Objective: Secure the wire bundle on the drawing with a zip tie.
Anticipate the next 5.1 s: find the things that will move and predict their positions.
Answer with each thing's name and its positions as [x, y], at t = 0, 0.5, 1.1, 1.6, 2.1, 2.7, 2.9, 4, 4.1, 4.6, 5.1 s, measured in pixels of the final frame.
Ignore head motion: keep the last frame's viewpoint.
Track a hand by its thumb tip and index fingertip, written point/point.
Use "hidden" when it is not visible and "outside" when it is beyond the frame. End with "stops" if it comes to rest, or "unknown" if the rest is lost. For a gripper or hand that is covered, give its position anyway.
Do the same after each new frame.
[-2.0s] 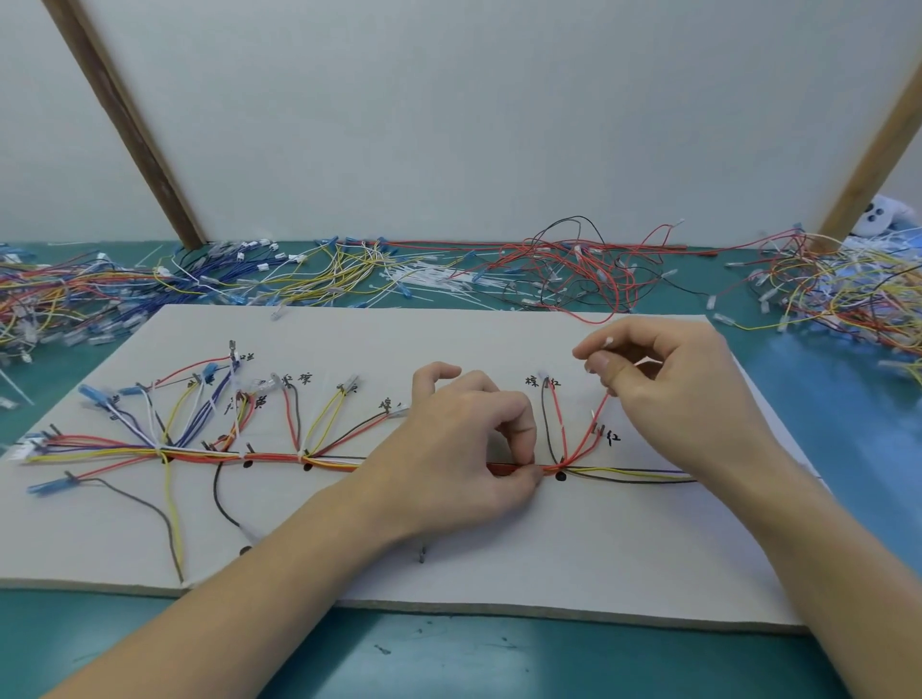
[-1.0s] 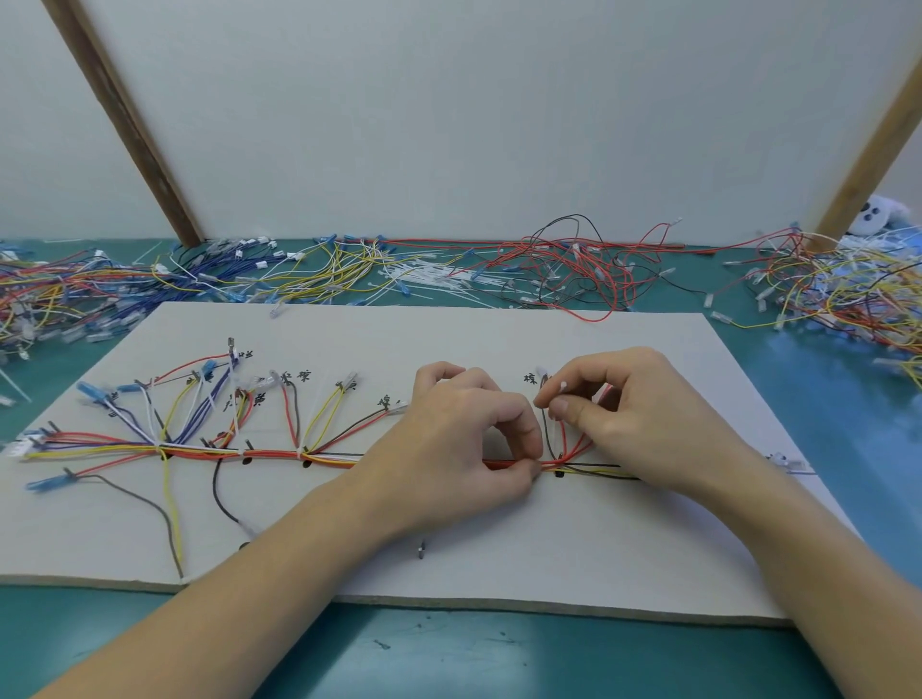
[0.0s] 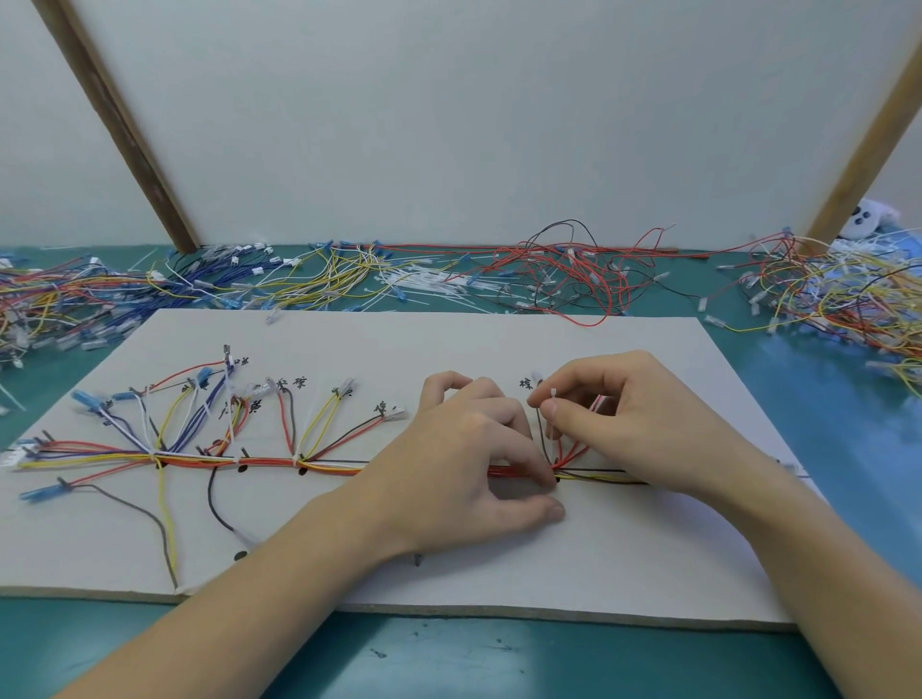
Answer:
white zip tie: [552, 421] [551, 419] [551, 431] [549, 434] [552, 435] [550, 431] [550, 435] [554, 446] [554, 446] [552, 453] [546, 442]
left hand: [574, 505]/[559, 484] [561, 470]/[543, 475] [549, 427]/[540, 447] [530, 446]/[538, 423] [546, 468]/[545, 457] [551, 464]/[568, 452] [549, 462]/[565, 449] [540, 454]/[561, 443] [537, 454]/[561, 447] [539, 452]/[536, 447] [543, 445]/[542, 431]
right hand: [546, 405]/[534, 409] [541, 405]/[530, 412] [541, 470]/[532, 436] [535, 464]/[534, 439] [543, 445]/[537, 441] [555, 431]/[538, 419] [554, 421]/[541, 419] [553, 431]/[534, 437] [553, 422]/[534, 435] [549, 432]/[543, 440] [553, 435]/[547, 432]

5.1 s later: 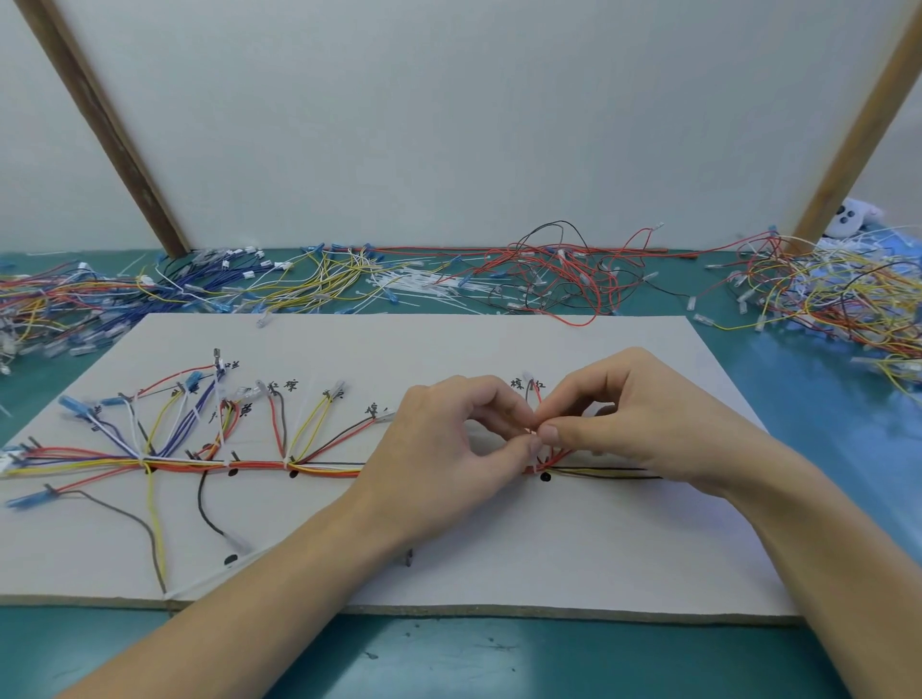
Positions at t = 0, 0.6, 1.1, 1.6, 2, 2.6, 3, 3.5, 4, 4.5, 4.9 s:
right hand: [543, 434]/[537, 430] [543, 428]/[536, 435] [542, 422]/[538, 427] [538, 417]/[531, 420] [539, 418]/[541, 428] [538, 411]/[536, 421] [532, 413]/[526, 416] [548, 416]/[539, 421] [531, 413]/[526, 416] [543, 416]/[538, 428] [537, 409]/[533, 419]

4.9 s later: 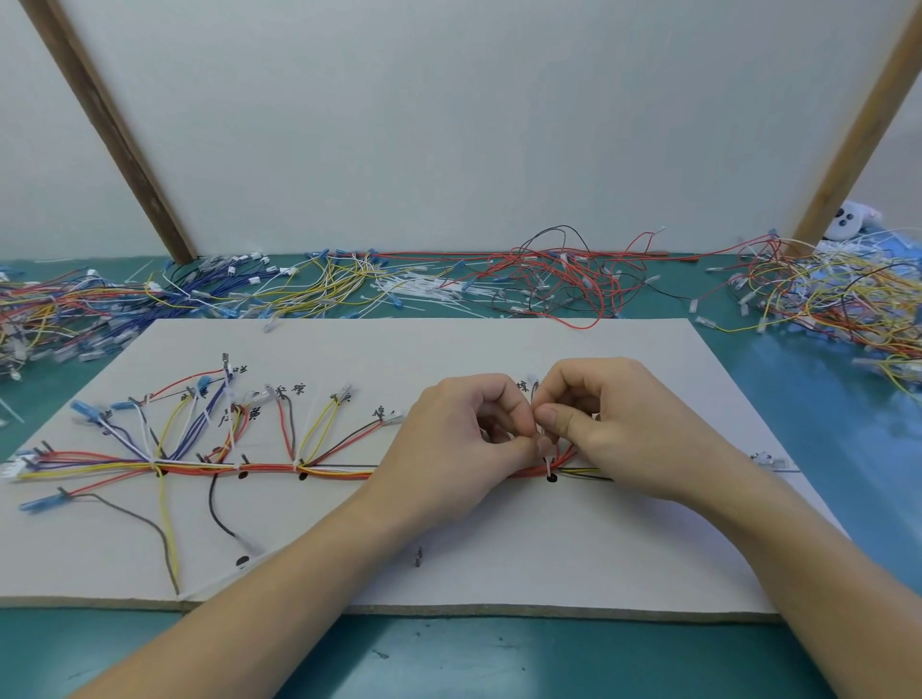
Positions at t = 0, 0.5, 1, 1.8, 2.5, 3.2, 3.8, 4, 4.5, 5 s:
right hand: [543, 411]/[539, 421] [544, 417]/[545, 430] [539, 418]/[544, 429] [539, 414]/[547, 435] [542, 411]/[551, 436] [547, 415]/[555, 433] [543, 414]/[549, 432] [544, 418]/[552, 440] [549, 417]/[557, 436] [544, 411]/[551, 428]

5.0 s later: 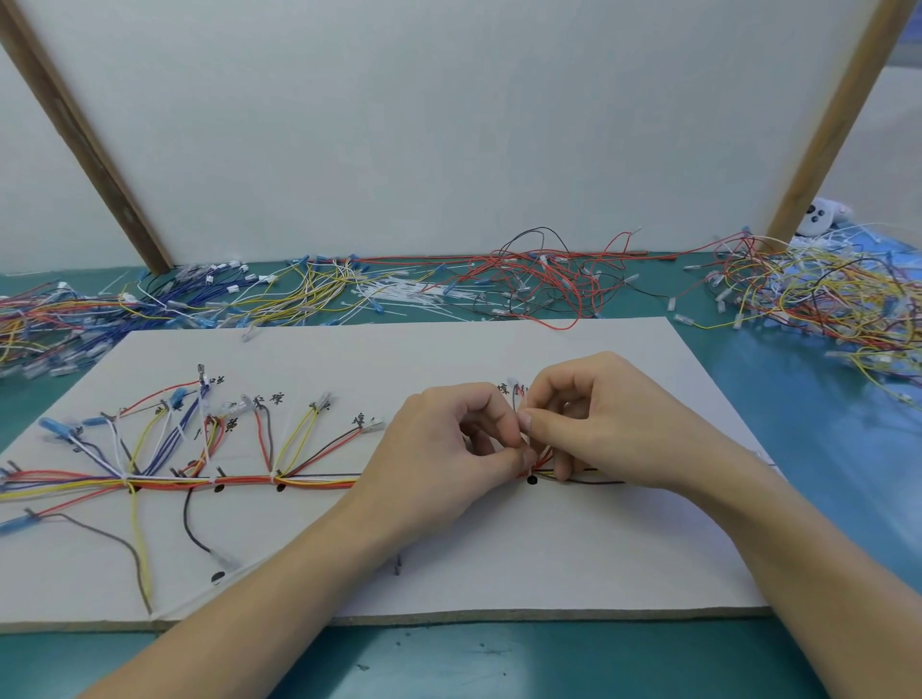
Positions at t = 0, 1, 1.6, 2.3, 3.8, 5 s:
white zip tie: [526, 442] [529, 441] [524, 441] [516, 423] stops
left hand: [532, 453]/[510, 446] [527, 466]/[517, 466] [526, 465]/[512, 463] [523, 463]/[483, 458] [525, 464]/[514, 462] [529, 472]/[521, 454]
right hand: [522, 414]/[530, 431] [524, 408]/[533, 421] [519, 403]/[528, 419] [522, 403]/[530, 423] [734, 435]/[731, 436] [665, 359]/[630, 370]

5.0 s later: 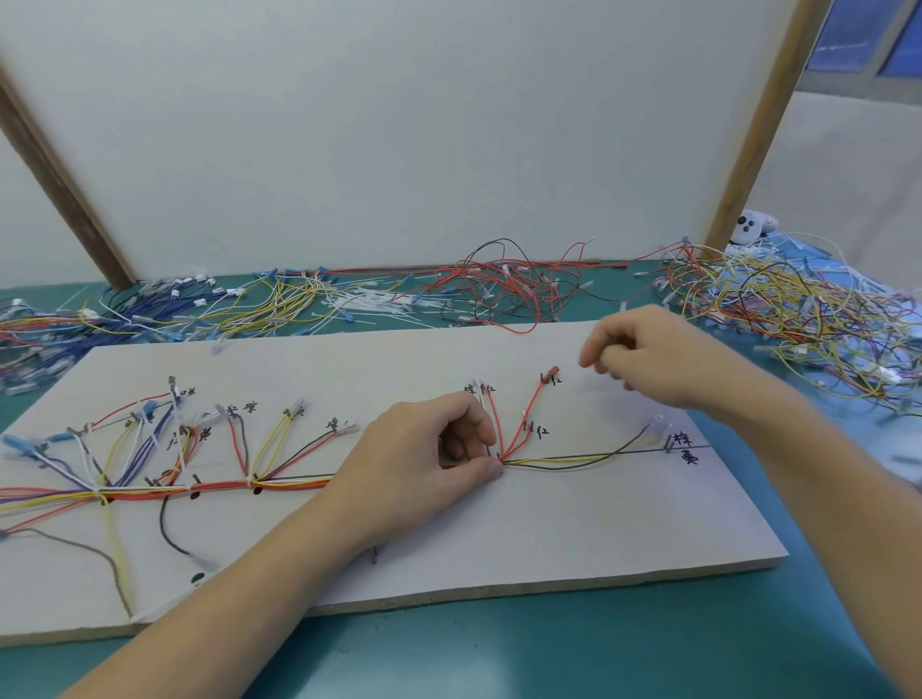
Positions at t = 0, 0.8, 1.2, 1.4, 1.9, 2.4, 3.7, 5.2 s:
white zip tie: [486, 419] [483, 419] [481, 419] [481, 422] [479, 419] [480, 419] [486, 416] [486, 451]
left hand: [496, 463]/[488, 446] [496, 463]/[481, 450] [495, 461]/[479, 451] [495, 462]/[479, 455] [495, 462]/[480, 456] [495, 461]/[480, 456] [491, 461]/[478, 455] [386, 472]/[367, 456]
right hand: [615, 356]/[584, 367] [539, 340]/[522, 333] [528, 379]/[515, 379] [539, 404]/[515, 407] [534, 401]/[523, 408] [540, 417]/[539, 418] [480, 374]/[465, 378] [405, 412]/[390, 420]

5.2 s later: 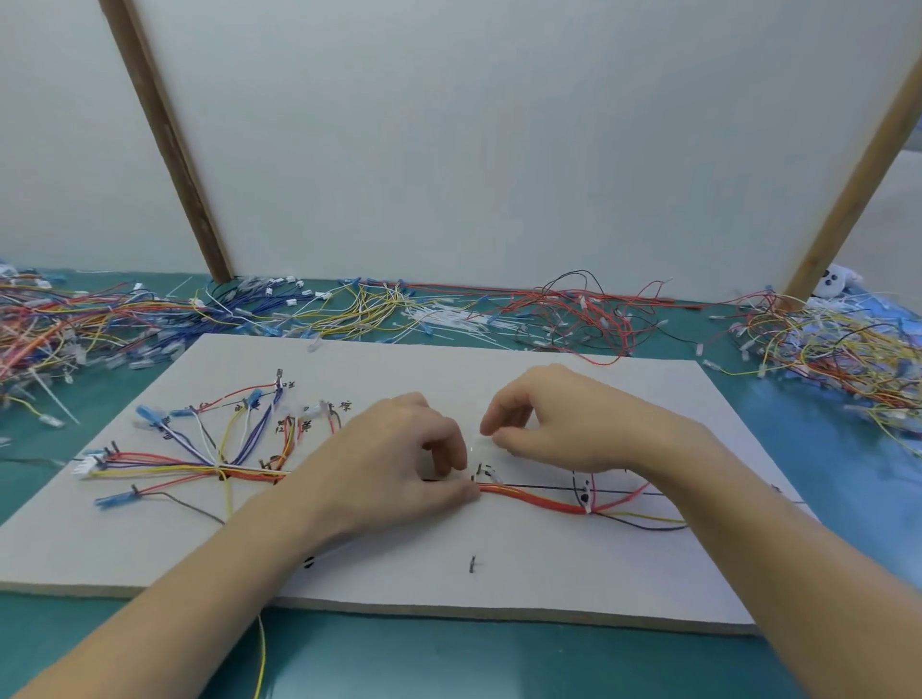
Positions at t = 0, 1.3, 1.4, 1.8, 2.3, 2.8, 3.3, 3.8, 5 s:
left hand: [483, 485]/[462, 467] [435, 421]/[447, 416] [397, 377]/[407, 376] [391, 416]/[382, 424] [399, 432]/[389, 425] [397, 426]/[389, 433] [401, 443]/[387, 451] [402, 441]/[393, 447] [365, 481]/[371, 473]
right hand: [499, 429]/[482, 435] [478, 444]/[464, 464] [462, 437]/[466, 458] [447, 428]/[429, 422] [428, 430]/[426, 434] [440, 425]/[426, 439] [428, 435]/[421, 438] [431, 431]/[419, 428] [382, 413]/[373, 419]

